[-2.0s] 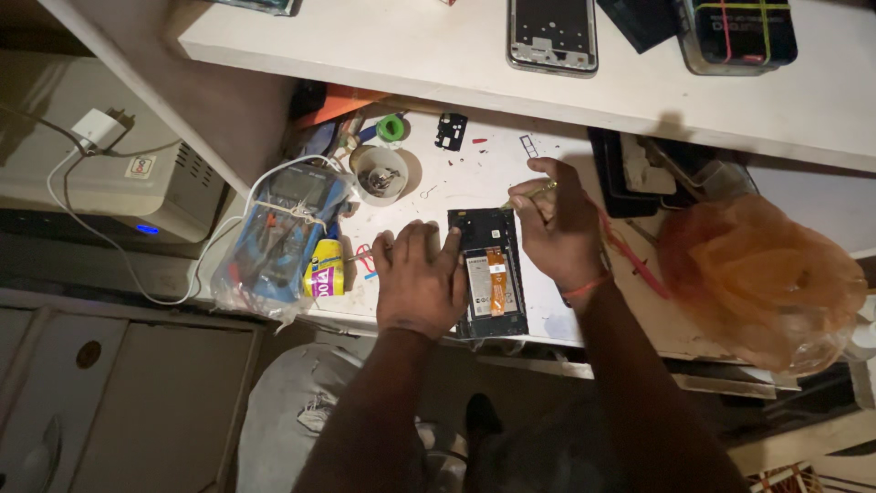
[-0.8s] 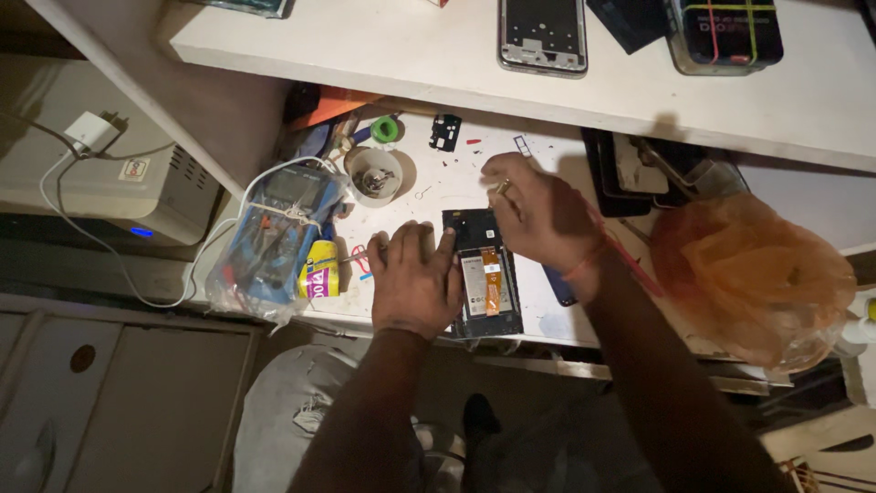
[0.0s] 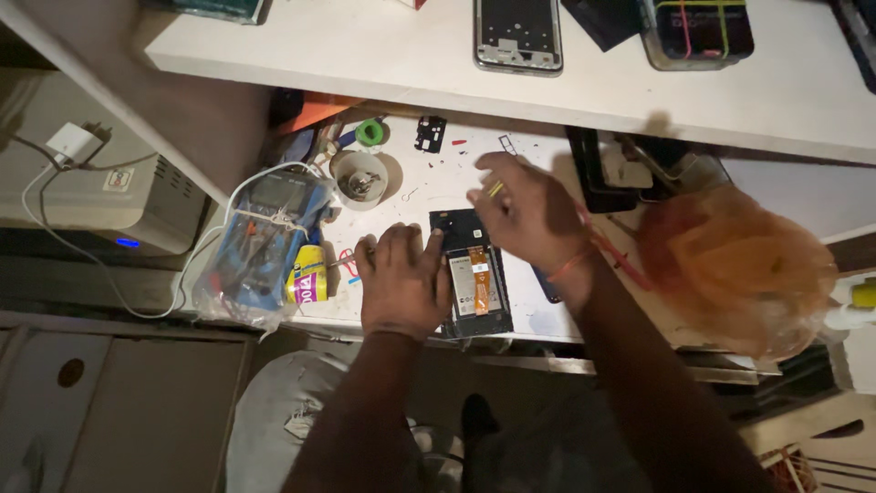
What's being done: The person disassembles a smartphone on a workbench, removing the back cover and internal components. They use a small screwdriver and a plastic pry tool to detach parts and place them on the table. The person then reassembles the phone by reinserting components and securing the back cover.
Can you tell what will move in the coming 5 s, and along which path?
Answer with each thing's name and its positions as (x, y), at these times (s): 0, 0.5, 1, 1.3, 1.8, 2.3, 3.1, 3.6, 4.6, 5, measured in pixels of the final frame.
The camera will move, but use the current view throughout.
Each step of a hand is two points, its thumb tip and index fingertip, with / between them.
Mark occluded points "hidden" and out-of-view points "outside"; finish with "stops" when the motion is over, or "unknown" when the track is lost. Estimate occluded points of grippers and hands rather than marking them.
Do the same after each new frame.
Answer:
small yellow-green screwdriver: (494, 189) (479, 188) (476, 192) (477, 191) (500, 189) (495, 191) (483, 189) (482, 188) (483, 187) (489, 186)
right hand: (475, 196)/(477, 172) (462, 201)/(463, 168) (476, 199)/(464, 175) (479, 196)/(469, 175) (488, 197)/(492, 159) (475, 198)/(474, 161) (471, 198)/(466, 162) (469, 200)/(466, 161) (469, 200)/(467, 163) (478, 199)/(476, 162)

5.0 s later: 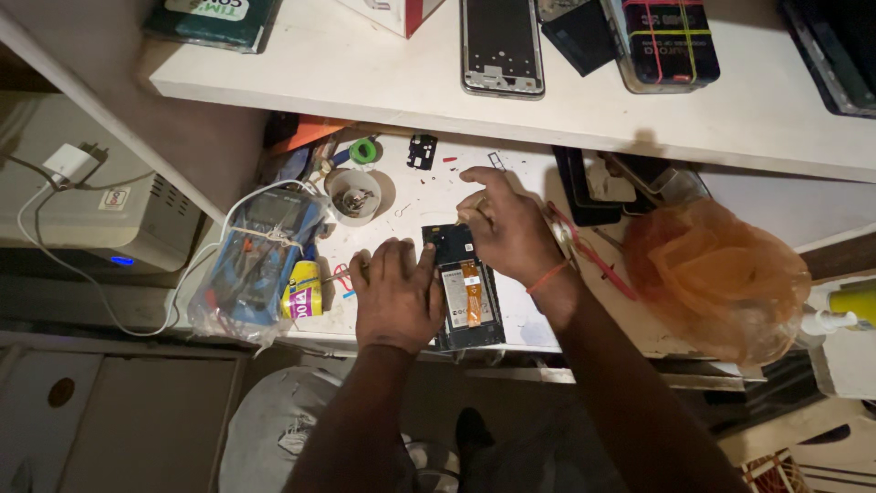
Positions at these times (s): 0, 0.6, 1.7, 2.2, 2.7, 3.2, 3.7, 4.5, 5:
small yellow-green screwdriver: (479, 201) (488, 202) (479, 201) (466, 205) (457, 205) (457, 206) (456, 203) (467, 202) (534, 228)
left hand: (436, 283)/(428, 246) (437, 283)/(428, 246) (436, 282)/(428, 246) (437, 283)/(428, 246) (436, 277)/(423, 243) (434, 277)/(409, 243) (434, 276)/(410, 245) (431, 290)/(406, 242) (422, 289)/(394, 234)
right hand: (469, 214)/(466, 178) (472, 209)/(473, 173) (463, 213)/(461, 176) (452, 212)/(456, 191) (448, 205)/(446, 186) (444, 214)/(440, 183) (448, 212)/(451, 194) (454, 209)/(462, 195) (530, 220)/(575, 195)

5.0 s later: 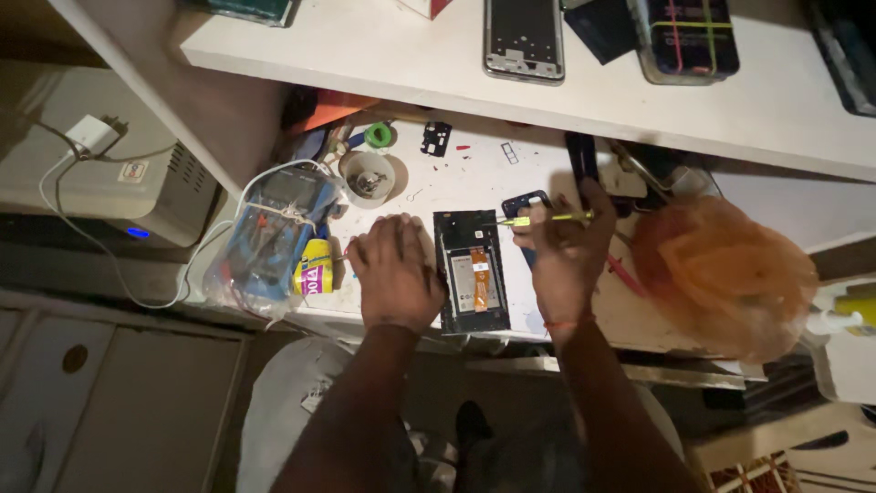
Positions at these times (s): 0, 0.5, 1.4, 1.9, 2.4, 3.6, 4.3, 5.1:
small yellow-green screwdriver: (543, 219) (528, 198) (491, 207) (535, 236) (527, 238) (488, 191) (531, 186) (513, 213)
left hand: (429, 276)/(404, 221) (427, 270)/(400, 222) (437, 269)/(414, 228) (443, 263)/(411, 232) (443, 262)/(409, 231) (446, 262)/(414, 230) (438, 266)/(410, 230) (436, 273)/(408, 230)
right hand: (540, 211)/(586, 188) (516, 198)/(537, 170) (469, 217)/(482, 192) (522, 234)/(544, 215) (512, 236)/(534, 219) (465, 199)/(480, 167) (511, 188)/(513, 175) (498, 215)/(525, 172)

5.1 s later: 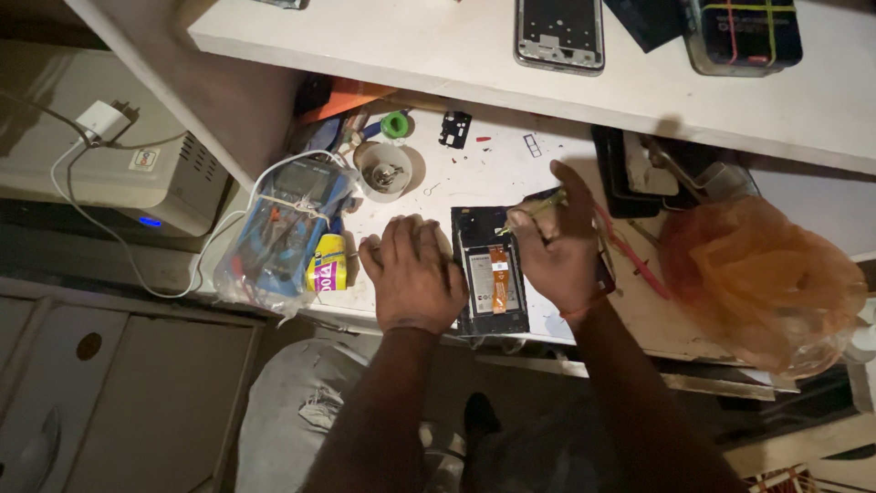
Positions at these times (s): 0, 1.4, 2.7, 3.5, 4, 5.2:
small yellow-green screwdriver: (535, 210) (500, 211) (485, 242) (476, 247) (473, 268) (504, 248)
left hand: (451, 268)/(423, 224) (440, 264)/(407, 214) (457, 253)/(412, 215) stops
right hand: (519, 211)/(549, 167) (486, 212)/(492, 207) (478, 249)/(475, 242) (475, 253)/(472, 241) (488, 268)/(470, 245) (491, 255)/(487, 251)

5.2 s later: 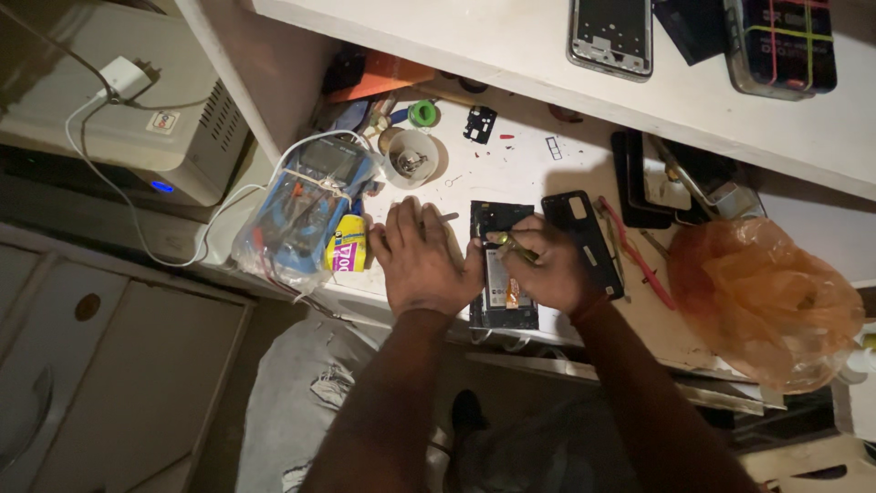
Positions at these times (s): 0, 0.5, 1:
small yellow-green screwdriver: (515, 246) (493, 240) (486, 237)

